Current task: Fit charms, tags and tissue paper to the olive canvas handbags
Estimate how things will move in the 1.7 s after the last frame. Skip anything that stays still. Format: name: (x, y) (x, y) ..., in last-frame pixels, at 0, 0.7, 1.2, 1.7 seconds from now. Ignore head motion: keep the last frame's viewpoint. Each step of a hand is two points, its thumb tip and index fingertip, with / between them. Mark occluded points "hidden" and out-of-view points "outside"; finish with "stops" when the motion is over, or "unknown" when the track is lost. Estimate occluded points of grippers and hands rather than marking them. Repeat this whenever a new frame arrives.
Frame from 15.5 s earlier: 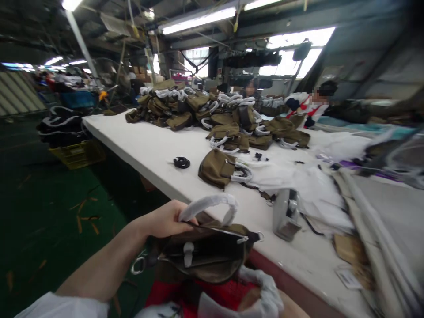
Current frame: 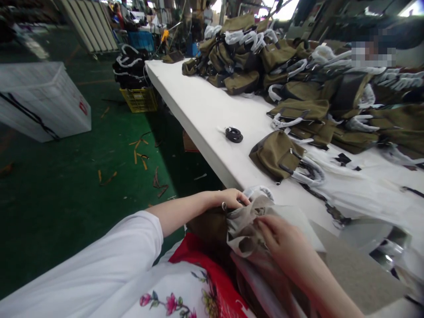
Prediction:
olive canvas handbag with white-wrapped handles: (212, 231) (214, 240) (233, 220) (240, 205)
beige tissue paper sheet: (285, 247) (297, 253) (298, 243) (299, 235)
left hand: (249, 213)/(252, 210) (250, 219)/(256, 222) (293, 271)/(280, 270) (260, 224)/(258, 200)
right hand: (256, 222)/(250, 219) (231, 230)/(220, 222) unknown

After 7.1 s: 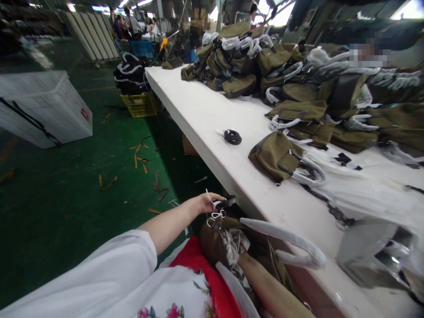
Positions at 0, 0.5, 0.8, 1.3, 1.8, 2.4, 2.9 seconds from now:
coiled black strap with white tie: (224, 204) (269, 281) (260, 259) (256, 265) (261, 262) (264, 271) (264, 255)
left hand: (228, 198)/(228, 204) (269, 284)/(272, 272) (266, 247)/(247, 241) (256, 249)/(245, 244) (250, 250)/(257, 233) (254, 256)/(260, 242) (259, 223)/(248, 232)

